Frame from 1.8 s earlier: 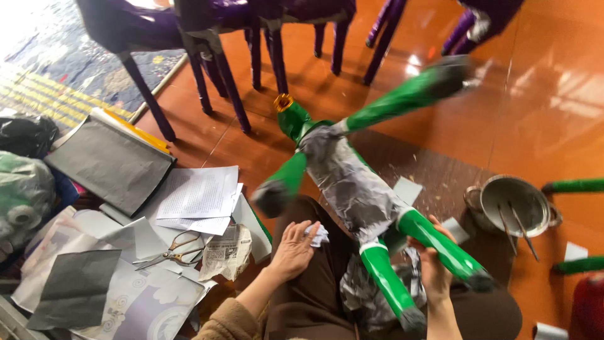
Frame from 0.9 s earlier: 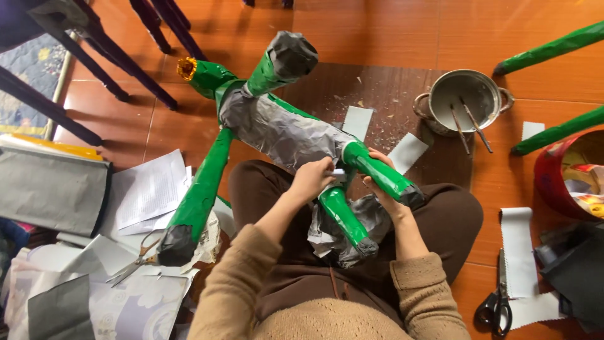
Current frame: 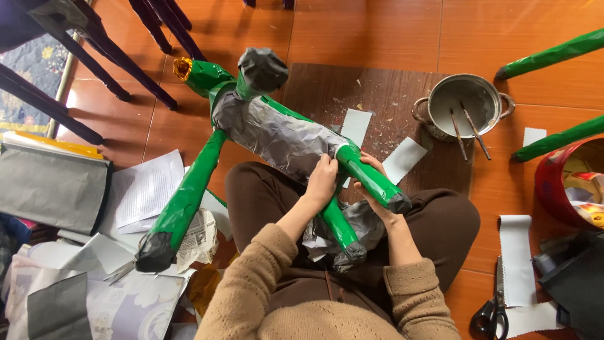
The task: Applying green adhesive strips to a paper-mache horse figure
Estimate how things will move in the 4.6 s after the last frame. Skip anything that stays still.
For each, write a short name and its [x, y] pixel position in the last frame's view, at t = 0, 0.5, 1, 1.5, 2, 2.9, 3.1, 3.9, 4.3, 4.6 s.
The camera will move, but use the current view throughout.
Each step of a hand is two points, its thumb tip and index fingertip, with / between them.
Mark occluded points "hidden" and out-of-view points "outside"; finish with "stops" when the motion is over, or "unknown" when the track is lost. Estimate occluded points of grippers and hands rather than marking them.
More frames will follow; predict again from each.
green paper-mache horse: [278, 137] [278, 137] [284, 135] [317, 143] [323, 146] [324, 154] [323, 154] [324, 154] [313, 145] [316, 135]
left hand: [333, 172]/[334, 169] [330, 162]/[333, 154] [219, 151]/[188, 142] [244, 191]/[233, 170] [187, 117]/[188, 109] [182, 119]/[180, 90] [183, 120]/[183, 118] [185, 111]/[191, 113] [200, 136]/[199, 139] [266, 211]/[240, 161]
right hand: [354, 181]/[363, 157] [353, 180]/[361, 156] [360, 181]/[369, 151] [416, 160]/[427, 132] [417, 164]/[418, 144] [418, 166]/[420, 145] [418, 167]/[420, 145] [417, 168]/[419, 145] [416, 167]/[417, 141] [416, 159]/[416, 135]

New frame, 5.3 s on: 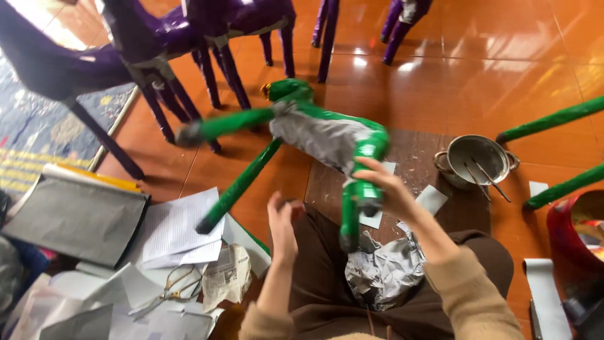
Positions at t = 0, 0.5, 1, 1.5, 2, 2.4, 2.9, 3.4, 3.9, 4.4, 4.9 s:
green paper-mache horse: [326, 135] [297, 125] stops
white-backed green strip: [385, 172] [385, 172] [382, 194] [399, 195] [544, 266] [528, 251] stops
white-backed green strip: [429, 200] [429, 200] [429, 200] [429, 200] [430, 208] [427, 198] [414, 194] [377, 203] stops
wide white-backed strip: hidden hidden hidden hidden hidden hidden [529, 230] [524, 294] stops
left hand: [291, 204]/[280, 193] [381, 243]/[371, 242] [373, 211]/[363, 202] [397, 223]/[395, 222] [415, 214]/[401, 206] [412, 202]/[410, 199] [401, 201]/[400, 202] [376, 209]/[373, 201] [384, 207]/[380, 202] stops
right hand: [354, 199]/[352, 174] [365, 189]/[353, 173] [390, 209]/[393, 210] [400, 194]/[400, 189] [546, 277]/[567, 274] [531, 268]/[544, 265] [537, 257]/[552, 249] [423, 240]/[418, 232] [372, 304]/[369, 305] [360, 319]/[367, 324] [395, 303]/[402, 311]

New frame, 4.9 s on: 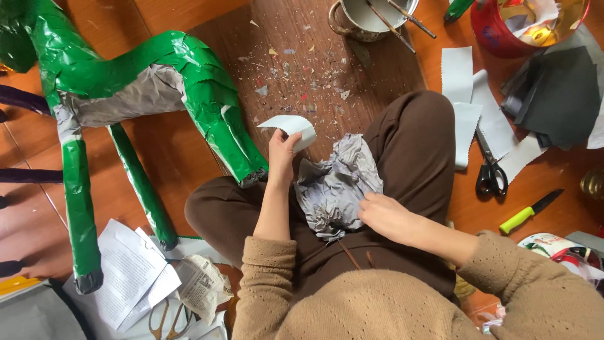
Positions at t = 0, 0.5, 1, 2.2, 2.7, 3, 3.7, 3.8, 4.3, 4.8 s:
white-backed green strip: [291, 129] [290, 127] [288, 130] [287, 127] [285, 99] [282, 91] [281, 103] [280, 102] [281, 103] [287, 102]
wooden glue stick: [390, 26] [390, 26] [390, 26] [390, 26] [390, 26] [390, 26] [346, 29] [347, 30] [286, 95] [305, 131]
left hand: [303, 131]/[296, 128] [302, 132]/[296, 129] [302, 132]/[295, 132] [305, 131]/[298, 132] [293, 121]/[273, 101] [292, 118]/[274, 97] [292, 118]/[285, 115] [288, 116]/[282, 115] [298, 116]/[289, 116] [290, 120]/[291, 122]
right hand: [360, 216]/[368, 220] [364, 218]/[365, 216] [362, 203]/[371, 208] [358, 206]/[360, 204] [364, 200]/[366, 197] [339, 93]/[340, 98] [353, 64]/[355, 48] [355, 62]/[351, 50] [324, 111]/[306, 102] [339, 153]/[330, 144]

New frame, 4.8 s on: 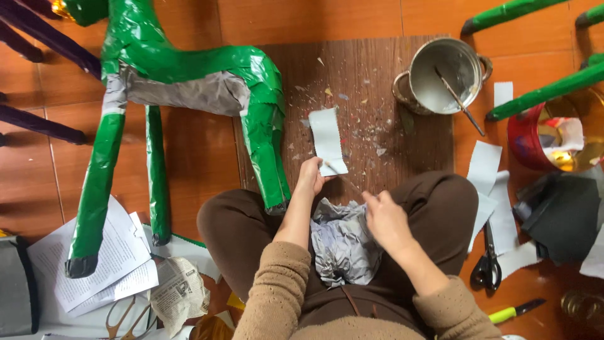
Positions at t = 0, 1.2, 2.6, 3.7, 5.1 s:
green paper-mache horse: [184, 80] [184, 80] [184, 80] [184, 80] [176, 70]
white-backed green strip: [327, 142] [321, 145] [331, 145] [343, 210] [360, 198]
wooden glue stick: [345, 180] [327, 142] [368, 193] [457, 117] [457, 117]
left hand: [324, 158]/[321, 158] [320, 163]/[316, 162] [325, 149]/[328, 147] [331, 212]/[344, 208] [235, 151]/[216, 123]
right hand: [368, 210]/[362, 198] [345, 169]/[336, 154] [391, 226]/[381, 209] [308, 138]/[311, 112] [385, 189]/[384, 184]

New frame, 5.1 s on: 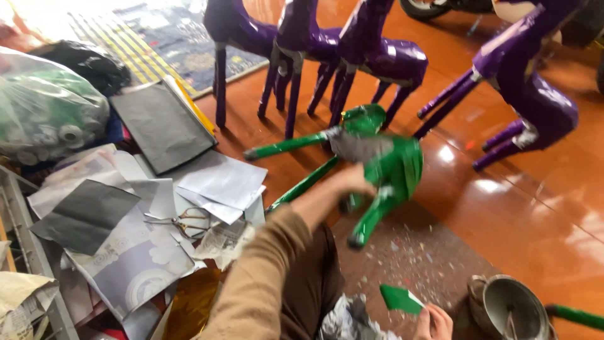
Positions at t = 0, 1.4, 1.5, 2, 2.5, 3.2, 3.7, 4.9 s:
green paper-mache horse: [373, 156] [515, 182] [526, 180] [477, 204] [468, 202] [464, 205] [467, 205] [470, 209]
white-backed green strip: [401, 299] outside [391, 333] [408, 329] [387, 306] [455, 226] [461, 223] [459, 228]
left hand: [375, 195]/[380, 179] [461, 233]/[463, 214] [469, 227]/[471, 214] [413, 244]/[418, 233] [403, 237]/[406, 231] [405, 240]/[399, 208] [458, 213]/[475, 192] [441, 233]/[471, 190]
right hand: [425, 309]/[425, 306] outside [404, 336]/outside [428, 335]/[426, 337] [398, 314]/[397, 313] [489, 202]/[492, 211] [482, 202]/[499, 215] [512, 272]/[541, 265]

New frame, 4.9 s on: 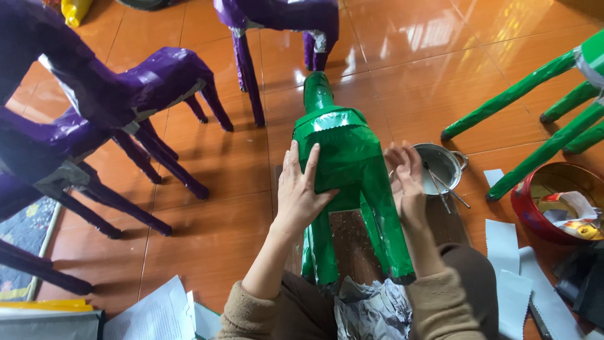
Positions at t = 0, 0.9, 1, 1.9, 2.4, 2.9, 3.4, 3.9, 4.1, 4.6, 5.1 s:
green paper-mache horse: [335, 146] [336, 143] [336, 144] [335, 143] [336, 146] [296, 116] [270, 124] [266, 129] [266, 130] [296, 138] [301, 138]
white-backed green strip: [340, 178] [345, 172] [345, 174] [343, 172] [338, 172] [296, 137] [277, 140] [273, 143] [273, 144] [309, 159] [312, 158]
left hand: [335, 193]/[316, 144] [340, 196]/[335, 152] [342, 195]/[337, 152] [343, 192]/[335, 147] [342, 194]/[316, 158] [285, 193]/[309, 205] [278, 197]/[299, 199] [280, 201]/[298, 202] [282, 203]/[300, 206] [310, 219]/[314, 215] [312, 217]/[316, 212]
right hand: [399, 170]/[408, 144] [348, 190]/[338, 172] [349, 190]/[338, 171] [348, 180]/[344, 167] [337, 187]/[343, 179] [310, 147]/[318, 145] [296, 139]/[298, 140] [281, 155]/[290, 145] [282, 156]/[290, 146] [306, 175]/[312, 175] [311, 171]/[308, 167]

